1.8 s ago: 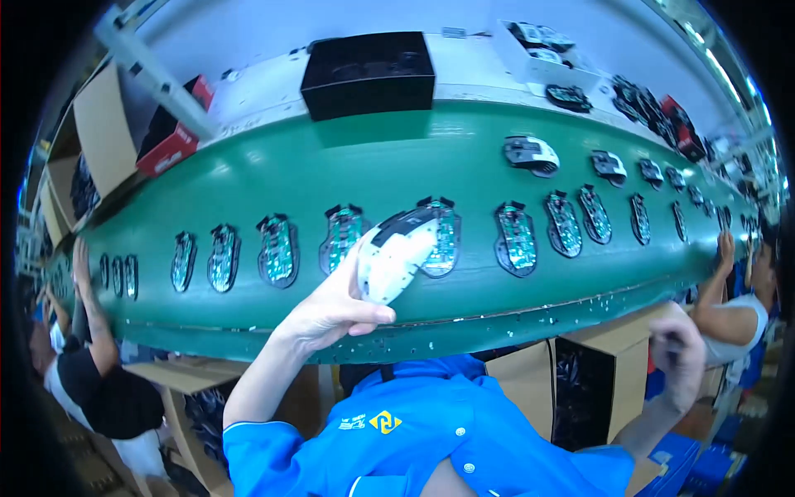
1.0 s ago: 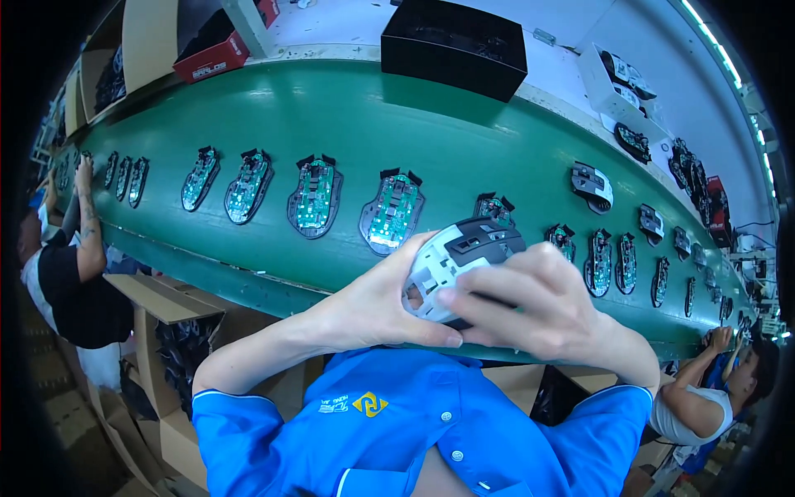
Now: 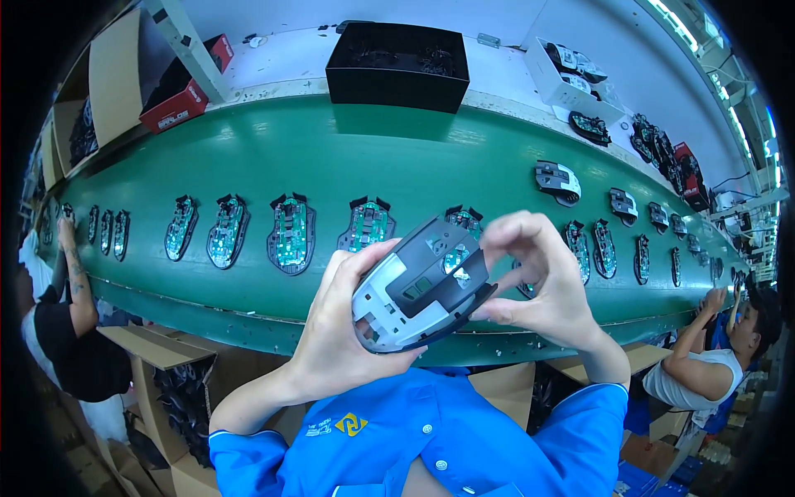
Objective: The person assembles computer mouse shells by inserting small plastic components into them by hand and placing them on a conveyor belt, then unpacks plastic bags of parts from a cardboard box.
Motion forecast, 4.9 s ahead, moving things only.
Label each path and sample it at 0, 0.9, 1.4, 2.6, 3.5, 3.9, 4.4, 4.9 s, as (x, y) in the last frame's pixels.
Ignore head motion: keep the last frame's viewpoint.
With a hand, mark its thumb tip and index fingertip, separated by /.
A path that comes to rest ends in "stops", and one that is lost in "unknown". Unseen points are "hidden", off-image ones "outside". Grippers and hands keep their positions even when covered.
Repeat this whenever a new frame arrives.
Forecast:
white and black mouse shell: (420, 288) (407, 282) (396, 270) (235, 236) (308, 274) (341, 307) (343, 313) (323, 292)
black mouse side panel: (457, 317) (424, 315) (409, 297) hidden hidden hidden hidden hidden
small black plastic insert: hidden hidden hidden hidden (313, 263) (337, 304) (341, 299) (321, 288)
left hand: (414, 350)/(387, 239) (404, 342)/(382, 257) (396, 330)/(380, 261) (200, 236)/(254, 212) (271, 237)/(336, 242) (314, 283)/(361, 282) (332, 323)/(356, 267) (324, 290)/(333, 246)
right hand: (472, 316)/(486, 237) (434, 316)/(401, 222) (419, 298)/(396, 226) (387, 57)/(394, 55) (361, 268)/(346, 243) (394, 317)/(396, 306) (389, 323)/(393, 318) (351, 294)/(325, 253)

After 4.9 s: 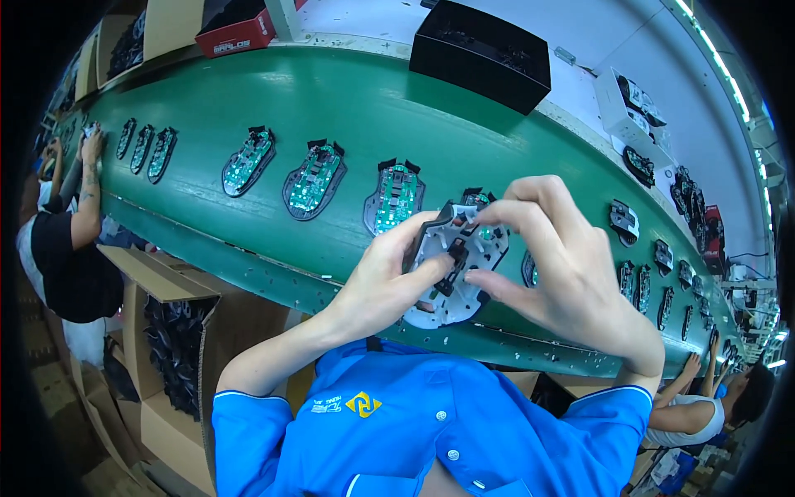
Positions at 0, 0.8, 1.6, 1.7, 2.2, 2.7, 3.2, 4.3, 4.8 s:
white and black mouse shell: (455, 267) (447, 268) (450, 225) (444, 218) (465, 211) (460, 209) (460, 200) (503, 169) (519, 181)
small black plastic insert: (453, 263) (452, 257) (448, 212) (440, 203) (460, 199) (450, 197) (450, 190) hidden hidden
left hand: (451, 265)/(460, 224) (442, 279)/(464, 227) (435, 219)/(441, 186) (432, 207)/(434, 175) (439, 233)/(436, 168) (426, 226)/(429, 140) (427, 213)/(429, 135) (261, 200)/(244, 171) (250, 197)/(241, 175)
right hand: (490, 275)/(491, 230) (498, 284)/(490, 263) (458, 243)/(478, 149) (457, 252)/(491, 141) (459, 228)/(503, 142) (450, 226)/(500, 151) (448, 218)/(496, 142) (521, 194)/(506, 151) (430, 301)/(416, 287)

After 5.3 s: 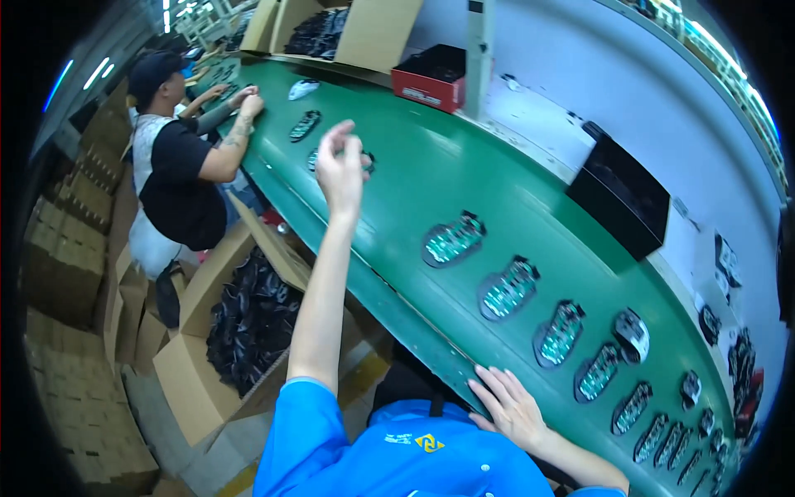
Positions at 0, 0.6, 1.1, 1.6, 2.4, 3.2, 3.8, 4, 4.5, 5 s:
white and black mouse shell: (303, 89) (303, 89) (325, 92) (376, 110) (543, 247) (570, 317) (562, 359) (574, 373) (548, 357) (550, 371)
black mouse side panel: hidden hidden hidden hidden hidden hidden outside (601, 457) (556, 402) (545, 407)
left hand: (355, 141)/(351, 129) (314, 103)/(282, 91) (329, 100)/(318, 87) (384, 120)/(368, 99) (498, 268)/(568, 225) (555, 317)/(571, 300) (552, 372)/(567, 321) (537, 414)/(568, 331) (514, 417)/(553, 306) (510, 419)/(554, 325)
right hand: (473, 419)/(473, 381) (495, 476)/(487, 456) (502, 412)/(489, 392) (470, 397)/(463, 369) outside (535, 496)/(534, 495) outside (585, 472)/(605, 439) (537, 415)/(554, 389) (553, 418)/(566, 400)

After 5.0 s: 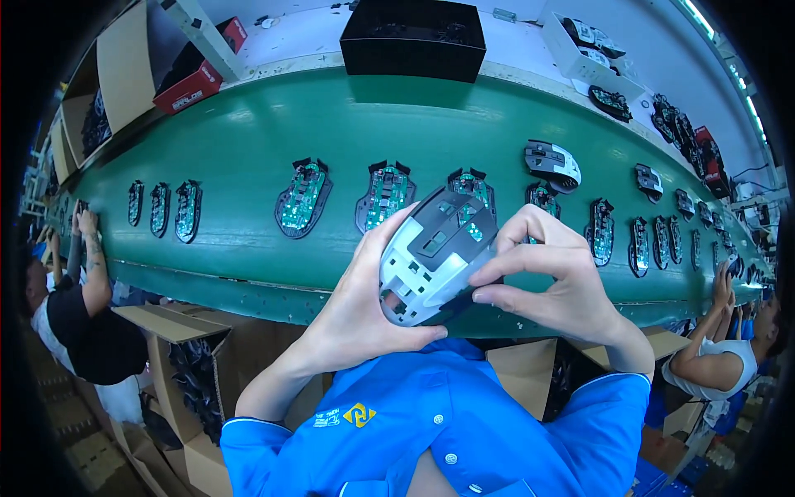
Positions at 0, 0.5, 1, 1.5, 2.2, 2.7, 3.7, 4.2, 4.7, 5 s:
white and black mouse shell: (437, 258) (431, 256) (425, 261) (422, 265) (406, 260) (369, 239) (217, 189) (250, 197) (282, 261) (290, 281)
black mouse side panel: (462, 299) (456, 299) (459, 296) (450, 301) (427, 295) (408, 255) hidden hidden hidden hidden
small black plastic insert: hidden hidden hidden hidden hidden hidden hidden (332, 83) (299, 265) (312, 269)
right hand: (484, 304)/(480, 277) (479, 302)/(474, 280) (474, 295)/(484, 256) (469, 302)/(489, 257) (433, 313)/(414, 196) (384, 287)/(376, 193) (363, 46)/(368, 40) (336, 61)/(333, 69) (339, 267)/(318, 253) (361, 277)/(331, 261)

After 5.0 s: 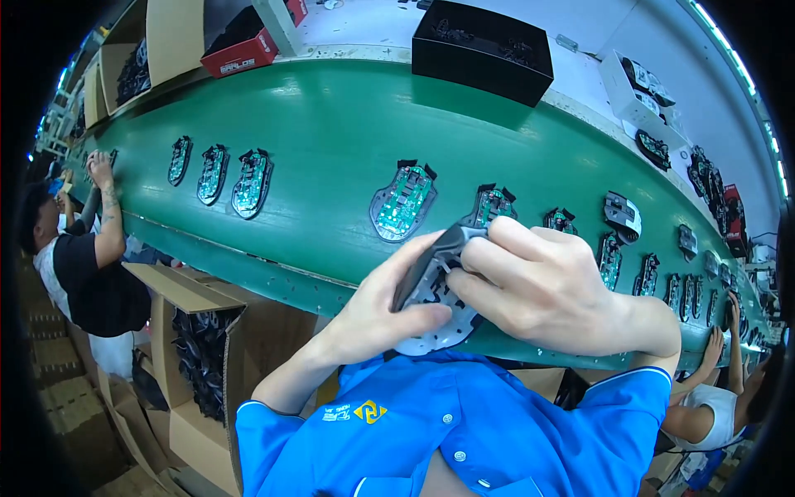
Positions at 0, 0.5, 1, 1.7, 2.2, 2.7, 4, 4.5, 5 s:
white and black mouse shell: (437, 292) (447, 270) (430, 244) (435, 245) (456, 248) (455, 246) (535, 160) stops
small black plastic insert: (445, 281) (444, 257) (432, 242) (436, 241) (452, 245) (449, 246) hidden hidden hidden
left hand: (440, 299)/(453, 243) (440, 265)/(447, 238) (423, 233)/(436, 205) (429, 241)/(437, 206) (437, 273)/(423, 213) (435, 282)/(402, 197) (317, 269)/(313, 252) (329, 265)/(329, 250) (325, 260)/(324, 246)
right hand: (492, 295)/(471, 276) (462, 272)/(454, 205) (439, 279)/(463, 172) (452, 260)/(466, 185) (462, 264)/(485, 192) (471, 251)/(477, 168) unknown

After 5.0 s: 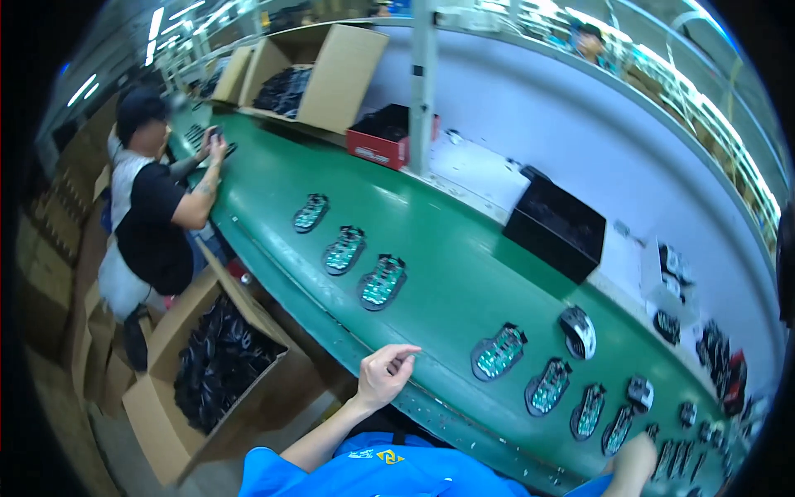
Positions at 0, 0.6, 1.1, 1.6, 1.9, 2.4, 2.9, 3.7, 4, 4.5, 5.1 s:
large cardboard box: (217, 367) (217, 367) (217, 367) (217, 367) (217, 367) (238, 392) (240, 391) (228, 380) (242, 384) stops
left hand: (410, 358)/(416, 348) (411, 353)/(410, 371) (401, 341)/(416, 340) (370, 330)/(377, 311) (195, 372)/(215, 361) (287, 432)/(264, 412) (294, 437)/(274, 414) (256, 391)/(255, 377) (233, 399)/(235, 385) (273, 386)/(278, 379) (275, 374)/(277, 363)

